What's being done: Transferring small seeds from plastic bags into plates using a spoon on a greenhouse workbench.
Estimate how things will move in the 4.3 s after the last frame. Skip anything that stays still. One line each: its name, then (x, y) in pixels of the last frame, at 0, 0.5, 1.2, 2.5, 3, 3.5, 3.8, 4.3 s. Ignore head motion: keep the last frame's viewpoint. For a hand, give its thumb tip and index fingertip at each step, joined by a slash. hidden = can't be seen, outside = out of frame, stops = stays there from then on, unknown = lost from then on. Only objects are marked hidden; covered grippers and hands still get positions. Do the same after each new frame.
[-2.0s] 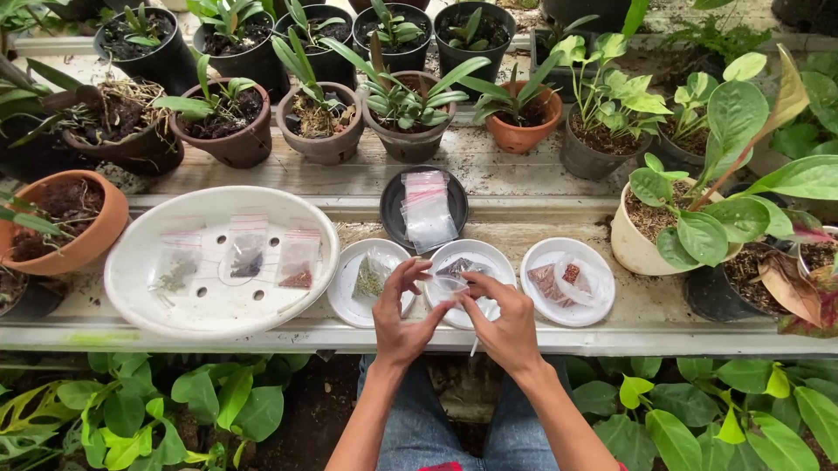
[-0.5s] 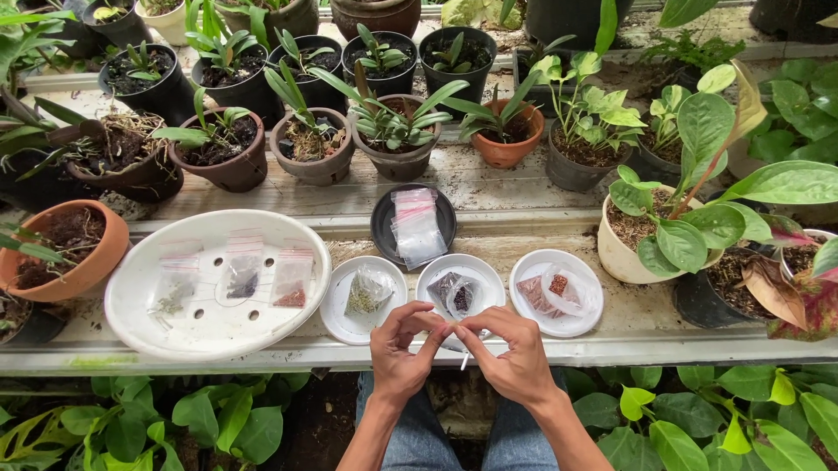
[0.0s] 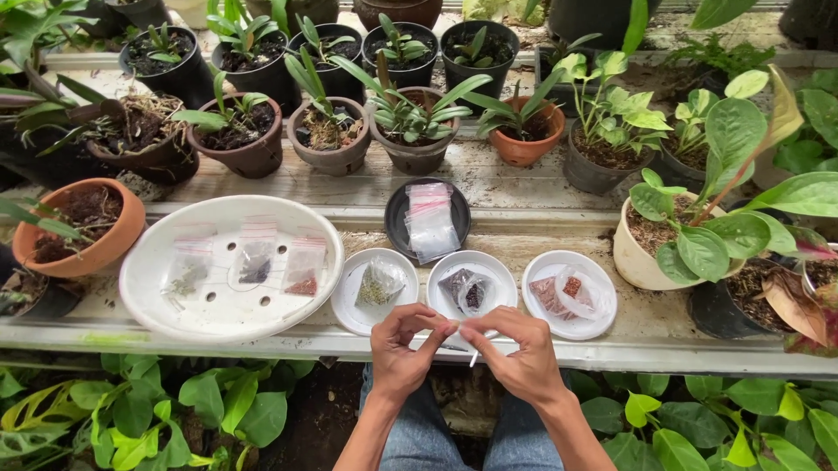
small zip bag of dark seeds: (457, 328) (419, 336) (244, 261) (258, 259) stops
small clear zip bag: (431, 225) (431, 225) (431, 225) (430, 219) (425, 201) (446, 228) (466, 284) (479, 345)
left hand: (452, 330)/(435, 315) (412, 335)/(401, 320) (242, 247)/(236, 241) (403, 224)/(414, 195) (409, 196)/(406, 157) (438, 232)/(407, 161) (462, 307)/(464, 236) (460, 324)/(435, 227)
right hand: (461, 334)/(459, 328) (454, 349)/(457, 311) (486, 329)/(489, 313) (532, 330)/(532, 322) (525, 328)/(526, 320) (513, 305)/(516, 292) (474, 291)/(471, 270) (471, 318)/(473, 296)

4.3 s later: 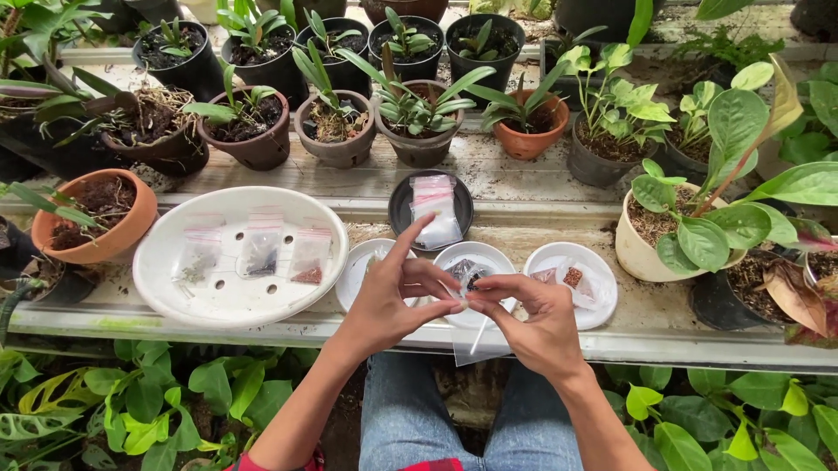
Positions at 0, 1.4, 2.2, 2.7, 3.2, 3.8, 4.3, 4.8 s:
small clear zip bag: (477, 330) (467, 311) (473, 306) (464, 298) (462, 281) (457, 298) (454, 297) (450, 299)
left hand: (459, 310)/(436, 216) (459, 309)/(457, 247) (467, 309)/(463, 249) (456, 293)/(457, 248) (473, 317)/(455, 242) (471, 321)/(458, 263) (479, 324)/(443, 264) (468, 324)/(440, 266)
right hand: (471, 305)/(472, 283) (473, 309)/(485, 289) (471, 312)/(484, 286) (465, 314)/(472, 303) (474, 308)/(476, 304) (453, 320)/(459, 309) (443, 334)/(461, 304) (442, 336)/(448, 304)

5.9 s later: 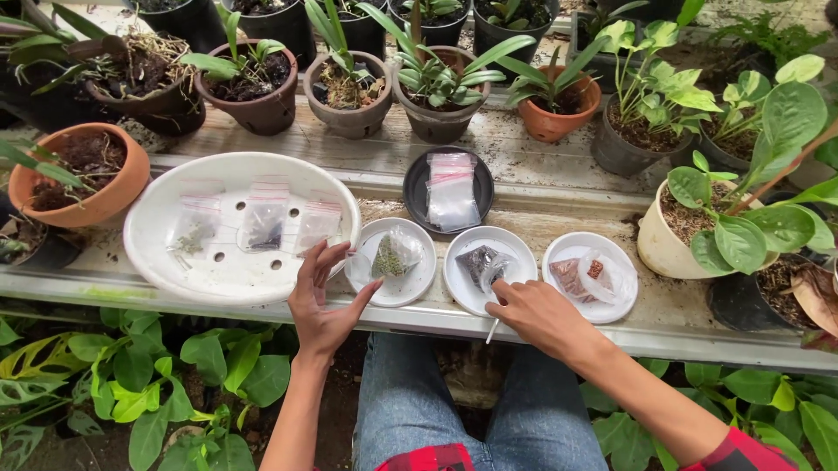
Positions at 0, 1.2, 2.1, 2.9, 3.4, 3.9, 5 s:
white plastic spoon: (496, 321) (376, 232) (389, 227) (397, 216) stops
left hand: (381, 282)/(320, 237) (394, 284)/(354, 255) (386, 283)/(350, 255) (384, 284)/(342, 256) stops
right hand: (513, 304)/(504, 312) (393, 244)/(392, 239) (404, 243)/(394, 229) (403, 236)/(407, 223) stops

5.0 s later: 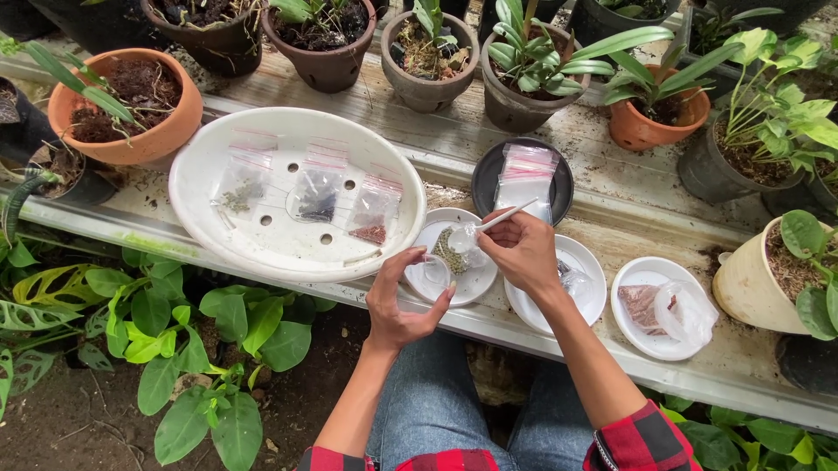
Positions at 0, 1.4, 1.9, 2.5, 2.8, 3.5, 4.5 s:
white plastic spoon: (495, 220) (495, 220) (491, 221) (504, 217) (530, 214) (526, 227) (481, 227)
left hand: (454, 285)/(417, 251) (454, 285)/(418, 249) (454, 285)/(418, 250) (453, 285)/(418, 250) (455, 288)/(422, 252) (457, 287)/(424, 248) (458, 289)/(437, 258)
right hand: (474, 235)/(482, 224) (473, 235)/(482, 223) (466, 237)/(477, 225) (478, 232)/(489, 221) (509, 228)/(519, 215) (502, 233)/(507, 225) (469, 237)/(466, 226)

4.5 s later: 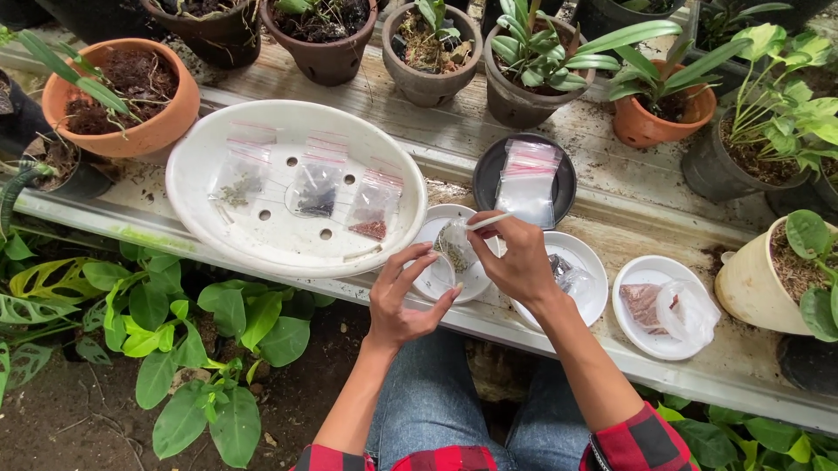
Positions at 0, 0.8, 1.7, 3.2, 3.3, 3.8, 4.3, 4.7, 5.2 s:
white plastic spoon: (482, 224) (494, 219) (527, 218) (498, 220) (495, 221) (499, 220) stops
left hand: (459, 286)/(438, 255) (457, 286)/(428, 255) (458, 287)/(425, 252) (454, 285)/(411, 248) stops
right hand: (470, 234)/(467, 223) (476, 231)/(478, 220) (508, 225)/(516, 215) (478, 232)/(484, 222) (476, 233)/(480, 222) (479, 232)/(484, 220) stops

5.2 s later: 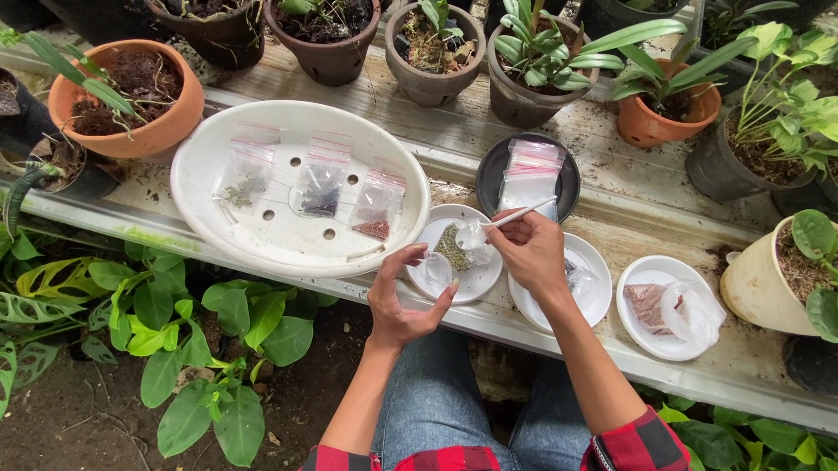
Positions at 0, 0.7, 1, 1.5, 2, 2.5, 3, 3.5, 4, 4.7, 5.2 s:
white plastic spoon: (508, 218) (520, 223) (493, 237) (494, 228) (486, 227) (491, 223) (500, 220) (536, 217) (493, 243) (484, 229) (487, 226)
left hand: (455, 283)/(414, 246) (460, 283)/(415, 244) (460, 282)/(415, 243) (458, 282)/(431, 252) (460, 283)/(437, 254) (458, 284)/(420, 247) stops
right hand: (484, 231)/(491, 219) (492, 233)/(504, 220) (474, 247)/(478, 235) (483, 236)/(484, 226) (476, 236)/(473, 227) (477, 233)/(478, 224) (481, 230)/(486, 218) (515, 226)/(525, 214) (472, 251)/(472, 242) (476, 236)/(473, 226) (474, 236)/(474, 227)

